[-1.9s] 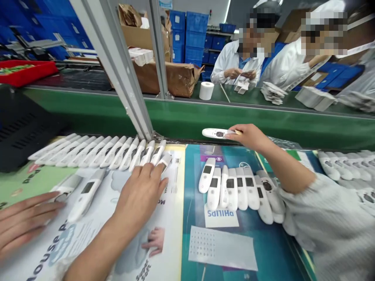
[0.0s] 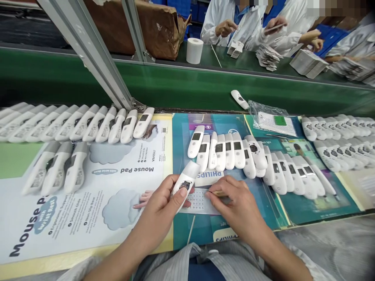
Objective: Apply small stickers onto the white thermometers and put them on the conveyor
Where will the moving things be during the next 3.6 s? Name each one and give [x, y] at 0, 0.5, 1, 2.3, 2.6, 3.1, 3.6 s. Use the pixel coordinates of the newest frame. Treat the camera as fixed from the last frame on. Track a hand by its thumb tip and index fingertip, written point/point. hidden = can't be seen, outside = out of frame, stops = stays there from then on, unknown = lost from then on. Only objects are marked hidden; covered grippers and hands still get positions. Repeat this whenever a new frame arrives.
white thermometer: [185, 186] [187, 184] [189, 187] [189, 196] stops
small wooden-handled tool: [217, 193] [216, 191] [226, 193] [208, 189] stops
left hand: [188, 184]/[190, 184] [190, 186]/[191, 186] [191, 189]/[191, 187] [193, 203]/[203, 191] [194, 196]/[204, 187] [193, 203]/[207, 194] [192, 198]/[203, 191]
right hand: [210, 191]/[210, 197] [212, 191]/[210, 192] [215, 191]/[213, 193] [200, 189]/[196, 195] stops

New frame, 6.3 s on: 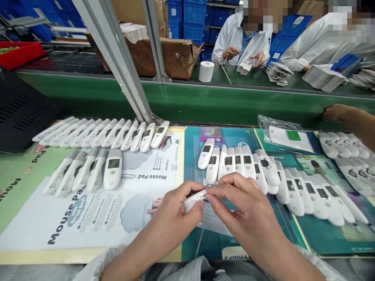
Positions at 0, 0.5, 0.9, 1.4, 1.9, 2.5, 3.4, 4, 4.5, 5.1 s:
white thermometer: [196, 199] [196, 200] [195, 204] [195, 204] [194, 200] [219, 121] [280, 111] stops
white thermometer: [160, 134] [160, 134] [160, 134] [160, 134] [160, 134] [164, 127] [195, 208] [195, 207] [199, 210] [198, 213]
small wooden-handled tool: [222, 193] [217, 196] [220, 196] [220, 195] [219, 194] [239, 117] [231, 208] [227, 214] [226, 207] [219, 205]
left hand: [200, 200]/[207, 195] [201, 202]/[207, 197] [202, 207]/[209, 201] [202, 204]/[207, 199] [202, 198]/[206, 198] [171, 138]/[168, 129] [198, 202]/[200, 196] [198, 204]/[200, 196] [200, 214]/[203, 208] [202, 215]/[206, 211]
right hand: [213, 193]/[206, 195] [211, 195]/[207, 200] [212, 197]/[208, 205] [211, 196]/[207, 202] [211, 194]/[207, 199] [221, 126]/[223, 121] [227, 211]/[218, 204] [220, 208]/[218, 212] [219, 209]/[214, 214] [210, 208]/[206, 215]

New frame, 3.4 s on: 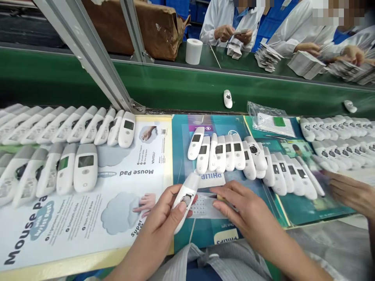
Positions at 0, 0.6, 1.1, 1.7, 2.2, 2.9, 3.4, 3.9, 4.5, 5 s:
white thermometer: [185, 201] [186, 201] [190, 205] [187, 209] [188, 211] [191, 178] [168, 154] [162, 169] [163, 176] [163, 177]
small wooden-handled tool: [221, 198] [218, 204] [217, 201] [210, 198] [212, 200] [218, 175] [195, 144] [190, 158] hidden hidden
left hand: [188, 197]/[190, 190] [188, 199]/[190, 189] [190, 208]/[193, 202] [192, 209]/[197, 204] [193, 212]/[198, 208] [179, 183]/[183, 182] [163, 158]/[172, 150] [173, 172]/[182, 159] [174, 176]/[186, 167] [174, 175]/[186, 167]
right hand: [218, 202]/[209, 195] [211, 199]/[209, 202] [211, 203]/[205, 209] [201, 202]/[197, 210] [201, 202]/[196, 212] [197, 182]/[186, 180] [180, 159]/[173, 149] [180, 160]/[174, 167] [183, 165]/[178, 173] [183, 165]/[177, 172]

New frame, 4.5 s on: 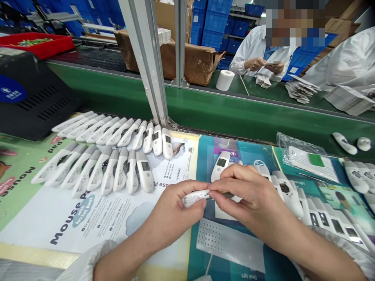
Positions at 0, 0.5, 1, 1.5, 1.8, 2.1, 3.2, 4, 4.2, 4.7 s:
white thermometer: [197, 197] [198, 199] [197, 199] [197, 199] [206, 195] [206, 186] [317, 141] stops
white thermometer: [167, 144] [167, 144] [167, 144] [167, 144] [167, 144] [167, 144] [203, 234] [207, 231] [210, 238] [204, 240]
small wooden-handled tool: hidden hidden hidden [233, 189] [246, 192] [235, 189] [248, 237] [256, 237] [250, 239] [235, 238]
left hand: [206, 199]/[215, 191] [206, 199]/[215, 191] [205, 201]/[217, 191] [207, 200]/[221, 195] [204, 196]/[215, 190] [201, 189]/[206, 176] [206, 234]/[210, 223] [208, 231]/[208, 212] [210, 243]/[220, 230] [207, 245]/[223, 232]
right hand: [216, 190]/[210, 197] [215, 191]/[210, 196] [216, 192]/[208, 196] [221, 196]/[213, 195] [223, 199]/[222, 175] [218, 181]/[212, 176] [240, 232]/[233, 234] [239, 232]/[237, 235] [237, 236]/[232, 241] [226, 236]/[219, 240]

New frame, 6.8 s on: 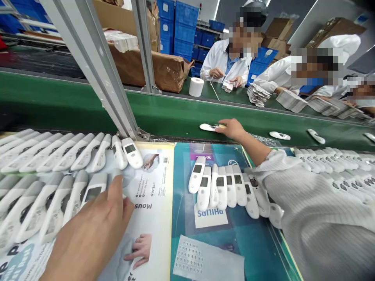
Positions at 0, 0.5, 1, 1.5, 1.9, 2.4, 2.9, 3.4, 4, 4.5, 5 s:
white thermometer: [211, 127] [282, 141] stops
white thermometer: [117, 180] [147, 192] [189, 247] [185, 242] [190, 268] [188, 270] [189, 271] [187, 269] [193, 252] [185, 160] [213, 127]
white thermometer: [132, 153] [132, 153] [132, 153] [132, 153] [132, 153] [132, 153] [132, 153] [132, 153] [132, 153] [132, 153] [132, 145]
small wooden-handled tool: [221, 126] [226, 260] [222, 261] [231, 263] [225, 263] [218, 255] [218, 255] [217, 255] [232, 244] [211, 152] [224, 126]
translucent sticker sheet: [209, 261] [209, 261] [209, 261] outside outside stops
left hand: [123, 200]/[124, 186] [145, 199]/[143, 192] [195, 253]/[194, 247] [191, 244]/[191, 240] [191, 273]/[207, 259] [193, 272]/[201, 261] [193, 271]/[204, 259] [194, 261]/[203, 262] [184, 243]/[192, 239] [144, 169]/[153, 163] [155, 154]/[146, 150]
right hand: [215, 127]/[218, 125] [227, 265]/[218, 266] [219, 258]/[212, 260] [216, 261]/[217, 270] [212, 265]/[210, 277] [207, 256]/[204, 267] [207, 256]/[204, 268] [205, 256]/[202, 266] [208, 246]/[202, 238] [195, 160]/[198, 155] [217, 125]/[220, 124]

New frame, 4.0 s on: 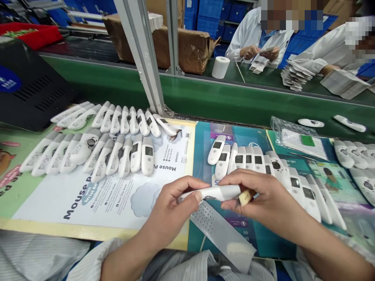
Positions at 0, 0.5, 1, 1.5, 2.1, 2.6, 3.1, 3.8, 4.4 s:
white thermometer: [211, 194] [205, 131] [234, 108] [249, 113] stops
white thermometer: [166, 125] [166, 125] [159, 117] [192, 198] [194, 193] [195, 193] [202, 205] [202, 207] [202, 204]
small wooden-handled tool: [246, 197] [231, 127] [247, 107] [231, 216] [227, 199] stops
translucent sticker sheet: [223, 236] [223, 236] [223, 236] [223, 236] [217, 193] [214, 192] hidden hidden hidden
left hand: [203, 189]/[209, 190] [171, 132]/[177, 132] [178, 127]/[169, 123] [198, 193]/[203, 194] [203, 191]/[200, 182] [203, 192]/[204, 183] [204, 207]/[213, 201] [208, 213]/[216, 203] [209, 206]/[217, 208]
right hand: [223, 196]/[218, 190] [215, 132]/[217, 130] [238, 105]/[242, 105] [233, 220]/[221, 215] [221, 196]/[217, 198] [218, 196]/[217, 200] [217, 201]/[214, 205] stops

